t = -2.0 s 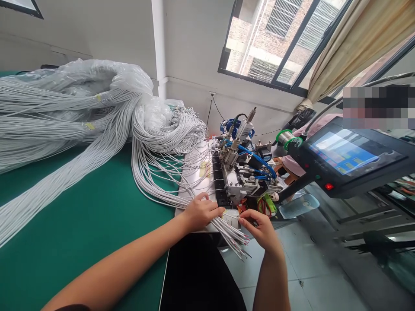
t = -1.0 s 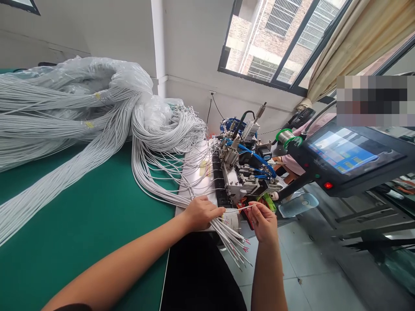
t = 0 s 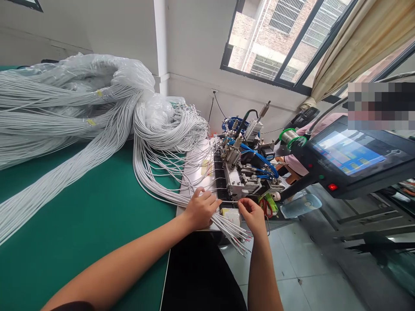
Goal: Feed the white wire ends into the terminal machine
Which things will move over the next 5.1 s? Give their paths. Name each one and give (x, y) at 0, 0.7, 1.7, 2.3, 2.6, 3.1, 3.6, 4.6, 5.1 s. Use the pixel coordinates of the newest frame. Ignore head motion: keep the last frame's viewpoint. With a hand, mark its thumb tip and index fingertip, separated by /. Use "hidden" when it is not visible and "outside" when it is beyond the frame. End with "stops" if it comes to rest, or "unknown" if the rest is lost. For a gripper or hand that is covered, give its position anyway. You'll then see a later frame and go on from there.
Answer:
single white wire: (229, 202) (226, 200) (222, 189) stops
single white wire: hidden hidden hidden hidden hidden (228, 213) (230, 203) stops
left hand: (212, 209)/(220, 202) (212, 207)/(216, 203) (213, 205)/(215, 202) (219, 207)/(224, 202) (218, 207)/(224, 202) (218, 209)/(223, 205) (218, 204)/(224, 198) (210, 206)/(217, 207) (209, 207)/(217, 207)
right hand: (238, 202)/(239, 204) (236, 199)/(237, 206) (239, 202)/(240, 210) (233, 219)/(229, 216) (234, 214)/(231, 213) (229, 217)/(227, 217) (239, 207)/(237, 208) (242, 206)/(237, 203) (242, 205)/(236, 203)

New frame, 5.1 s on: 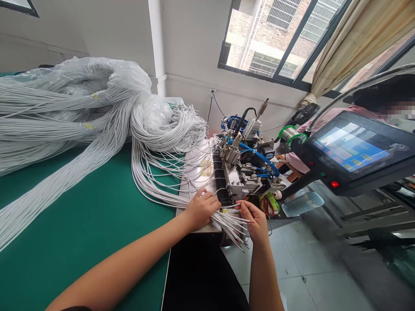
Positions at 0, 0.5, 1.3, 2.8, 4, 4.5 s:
left hand: (209, 208)/(217, 208) (209, 208)/(217, 208) (209, 210)/(217, 209) (209, 210)/(219, 207) (216, 203)/(224, 201) (218, 206)/(225, 204)

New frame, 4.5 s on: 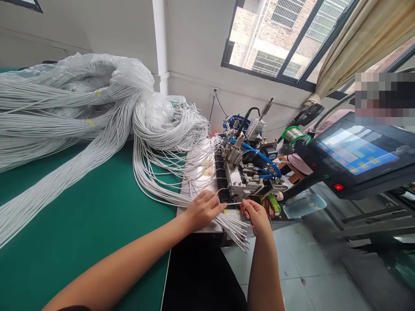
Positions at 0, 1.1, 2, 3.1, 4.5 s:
single white wire: (233, 204) (228, 202) (228, 201) (221, 190) (221, 190)
left hand: (220, 207)/(226, 204) (219, 203)/(221, 201) (215, 204)/(220, 202) (221, 215)/(225, 211) (218, 211)/(221, 213)

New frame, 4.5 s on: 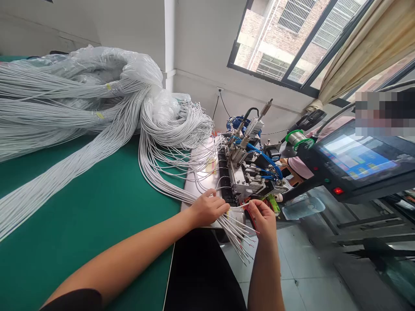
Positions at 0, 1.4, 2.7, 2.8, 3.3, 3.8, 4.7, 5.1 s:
single white wire: (238, 206) (234, 199) (227, 187) (227, 187) (227, 187) hidden hidden hidden
single white wire: hidden hidden (240, 209) (240, 209) (238, 207) (234, 199) (231, 200) (227, 188)
left hand: (222, 207)/(224, 209) (214, 204)/(225, 200) (227, 210)/(228, 208) (226, 208)/(226, 208) (219, 207)/(224, 208) (217, 205)/(226, 201) (214, 205)/(221, 201) (218, 202)/(225, 197)
right hand: (250, 203)/(249, 204) (240, 199)/(242, 206) (254, 209)/(250, 212) (253, 208)/(249, 212) (250, 200)/(247, 206) (242, 199)/(241, 205) (242, 200)/(241, 207) (250, 209)/(247, 214)

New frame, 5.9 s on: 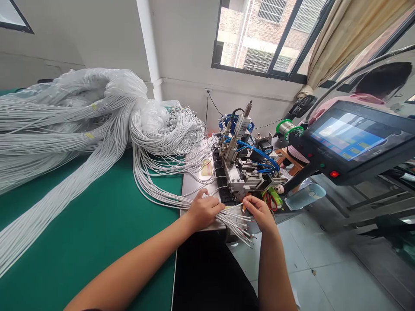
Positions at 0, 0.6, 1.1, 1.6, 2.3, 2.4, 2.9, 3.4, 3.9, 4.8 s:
single white wire: (234, 206) (234, 201) (229, 198) (230, 198) (223, 187) (223, 187) (223, 187) (223, 187) hidden hidden
single white wire: hidden hidden hidden hidden (236, 211) (238, 213) (239, 208) (239, 207) (234, 200) (230, 198)
left hand: (217, 206)/(223, 207) (215, 206)/(225, 201) (212, 208)/(222, 198) (211, 209)/(222, 199) (212, 208)/(222, 198) (211, 207)/(222, 198) (219, 207)/(228, 203) (221, 209)/(230, 207) (217, 207)/(227, 202) (213, 209)/(222, 200)
right hand: (245, 200)/(244, 206) (241, 196)/(241, 201) (238, 197)/(241, 203) (237, 198)/(240, 202) (251, 202)/(248, 212) (251, 207)/(250, 216) (251, 207)/(250, 210) (250, 202)/(249, 207) (242, 198)/(242, 203) (238, 196)/(241, 203)

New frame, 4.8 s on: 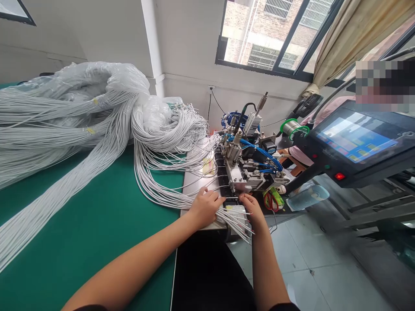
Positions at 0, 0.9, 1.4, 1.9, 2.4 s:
single white wire: (231, 198) (225, 187) (225, 187) (225, 187) hidden
single white wire: hidden (239, 217) (242, 215) (238, 206) (234, 199)
left hand: (214, 209)/(224, 199) (219, 203)/(223, 195) (215, 205)/(225, 199) (218, 212)/(229, 207) (214, 210)/(226, 200)
right hand: (240, 195)/(242, 203) (253, 220)/(253, 223) (255, 217)/(256, 219) (250, 197)/(248, 201) (241, 197)/(243, 202)

